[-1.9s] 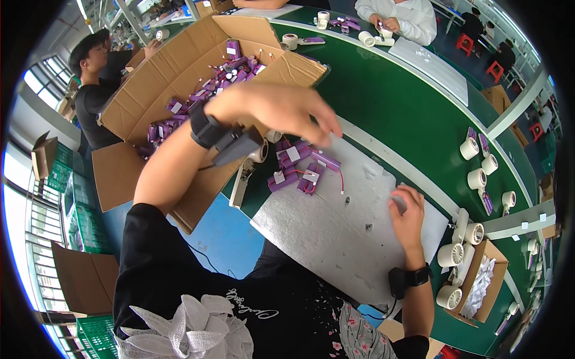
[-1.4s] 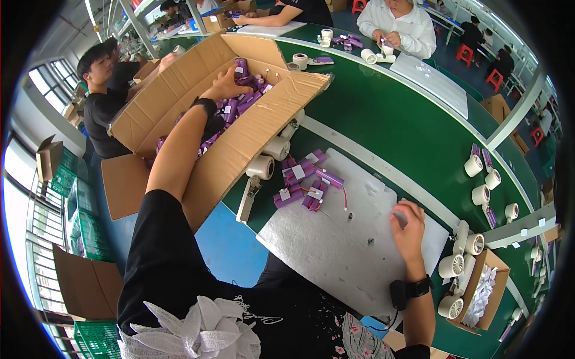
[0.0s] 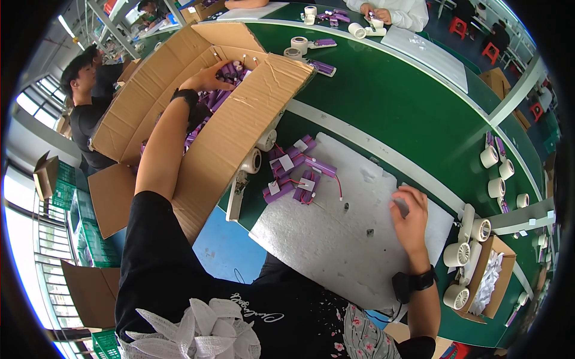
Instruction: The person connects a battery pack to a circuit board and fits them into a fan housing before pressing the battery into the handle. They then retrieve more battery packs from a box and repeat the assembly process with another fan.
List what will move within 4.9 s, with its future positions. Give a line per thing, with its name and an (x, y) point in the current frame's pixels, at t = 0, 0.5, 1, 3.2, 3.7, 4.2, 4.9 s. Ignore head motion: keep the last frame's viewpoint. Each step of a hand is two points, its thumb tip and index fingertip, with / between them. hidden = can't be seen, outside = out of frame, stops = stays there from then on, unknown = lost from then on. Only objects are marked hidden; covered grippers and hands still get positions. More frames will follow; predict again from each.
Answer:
bunch of purple battery packs: (226, 75) (228, 74) (228, 72) (227, 70) (224, 71) (222, 70) (195, 62)
left hand: (231, 89)/(228, 60) (226, 84)/(228, 60) (227, 83)/(227, 59) (231, 79)/(218, 60) (224, 79)/(218, 61) (222, 74)/(220, 62) (200, 56)/(195, 49)

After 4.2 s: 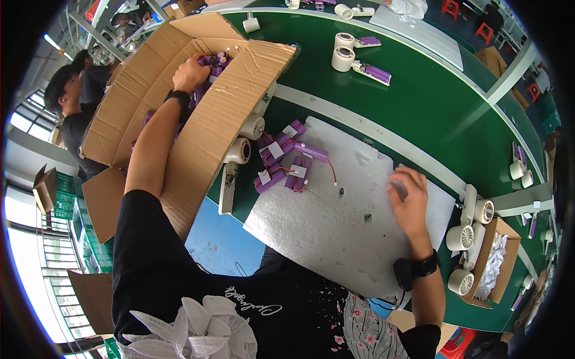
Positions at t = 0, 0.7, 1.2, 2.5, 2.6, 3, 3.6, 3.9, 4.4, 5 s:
bunch of purple battery packs: (207, 63) (178, 57) outside (301, 140) (303, 139) (306, 143) stops
purple battery pack with wire: hidden hidden hidden hidden hidden hidden (298, 236) (392, 161) (399, 180) (412, 188)
white handheld fan housing: (231, 170) (231, 170) (231, 170) (231, 170) (231, 170) (231, 170) (231, 170) (231, 170) (231, 170) (242, 172)
left hand: (207, 66)/(204, 55) (184, 51)/(178, 44) outside (278, 163)/(305, 132) (278, 158)/(308, 129) (273, 151)/(303, 121) (315, 253)/(325, 215) (382, 188)/(389, 133) (238, 184)/(226, 160) (247, 200)/(232, 174)

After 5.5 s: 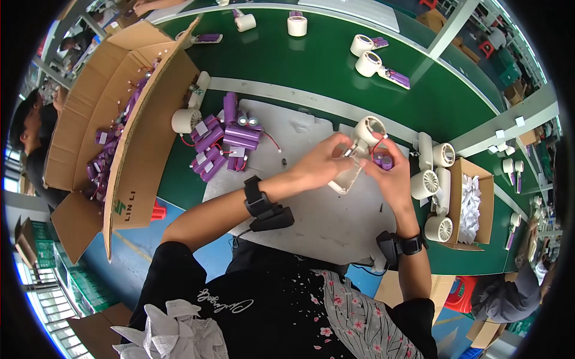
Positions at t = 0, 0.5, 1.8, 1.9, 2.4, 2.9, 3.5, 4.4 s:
purple battery pack with wire: (383, 161) (375, 184) (363, 204) (363, 205) (378, 202) (376, 193) stops
white handheld fan housing: (357, 153) (358, 163) (354, 166) (354, 167) (351, 162) (351, 164) stops
left hand: (351, 163)/(352, 145) (344, 174)/(352, 165) (342, 193)/(350, 184) (344, 193)/(351, 183) (341, 191)/(356, 171) (343, 191)/(355, 165) (345, 191)/(351, 172) (348, 189)/(349, 172)
right hand: (365, 160)/(371, 135) (363, 185)/(366, 156) (355, 202)/(356, 191) (354, 203)/(356, 192) (358, 196)/(361, 182) (358, 190)/(363, 176) stops

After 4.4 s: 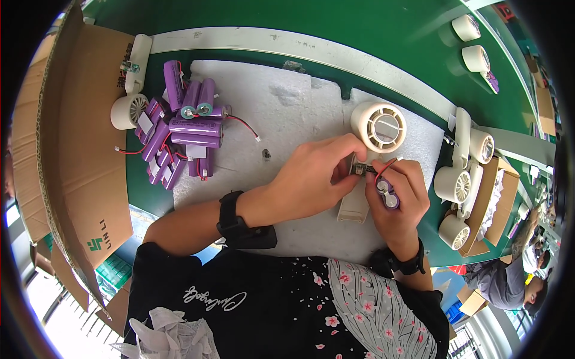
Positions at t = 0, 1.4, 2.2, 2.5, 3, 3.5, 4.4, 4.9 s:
purple battery pack with wire: (387, 193) (401, 196) hidden hidden hidden hidden (384, 183) (384, 183)
white handheld fan housing: (363, 163) (364, 150) (363, 151) (364, 151) (364, 150) (365, 150) (364, 155) (363, 141)
left hand: (355, 179)/(358, 159) (358, 173)/(373, 155) (348, 175)/(372, 156) (348, 177)/(371, 158) (347, 172)/(372, 156) (348, 171)/(374, 156) (349, 176)/(376, 162) (351, 159)/(372, 149)
right hand: (370, 176)/(377, 164) (374, 185)/(377, 174) (369, 189)/(367, 181) (368, 191)/(368, 182) (368, 188)/(369, 180) (365, 188)/(370, 177) (368, 178)/(376, 150) (370, 184)/(379, 148)

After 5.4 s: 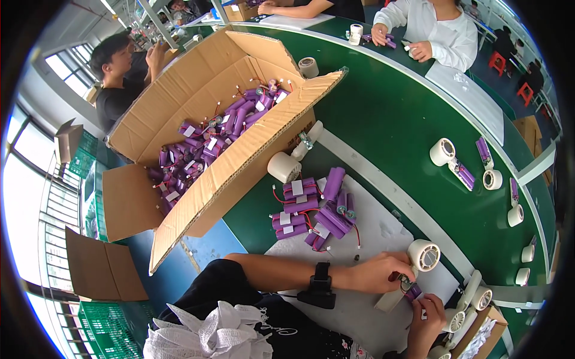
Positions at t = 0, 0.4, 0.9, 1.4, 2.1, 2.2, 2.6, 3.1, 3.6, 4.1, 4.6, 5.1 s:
purple battery pack with wire: (412, 291) (413, 293) (412, 291) (415, 291) (417, 299) (417, 299) (399, 315) (402, 320) (388, 309) stops
white handheld fan housing: (409, 273) (408, 275) (412, 270) (417, 268) (419, 270) (418, 274) (399, 277) (392, 283) (395, 284) (398, 284) (403, 284) (404, 284)
right hand: (416, 305)/(424, 300) (413, 304)/(419, 299) (415, 303)/(420, 301) (416, 302)/(419, 297) (452, 284)/(467, 269) (422, 304)/(437, 281) (396, 317)/(406, 285) (391, 347)/(401, 297) (381, 326)/(400, 292) (378, 318)/(397, 294) (384, 318)/(397, 306) (383, 318)/(396, 314)

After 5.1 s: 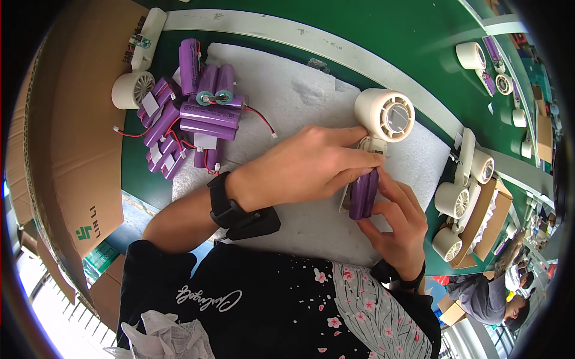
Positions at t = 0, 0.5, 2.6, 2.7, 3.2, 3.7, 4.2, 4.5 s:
purple battery pack with wire: (364, 193) (362, 185) outside stops
white handheld fan housing: (373, 151) (373, 145) outside stops
white handheld fan housing: (139, 68) (139, 68) (146, 57) (147, 56) (130, 58) (400, 180) (386, 158) (377, 167)
purple battery pack with wire: (216, 84) (216, 84) (219, 80) (222, 78) (372, 187) (416, 215) (387, 229) (395, 228)
left hand: (357, 172)/(380, 160) (357, 189)/(383, 157) (164, 78)/(150, 57) (165, 76)/(153, 56) (137, 87)/(127, 70) (316, 165)/(374, 161) (359, 156)/(380, 144) (351, 184)/(360, 172)
right hand: (361, 216)/(377, 212) (359, 214)/(373, 191) (235, 67)/(241, 47) (241, 62)/(248, 43) (396, 195)/(384, 150) (422, 173)/(396, 173) (374, 182)/(373, 174) (387, 198)/(393, 191)

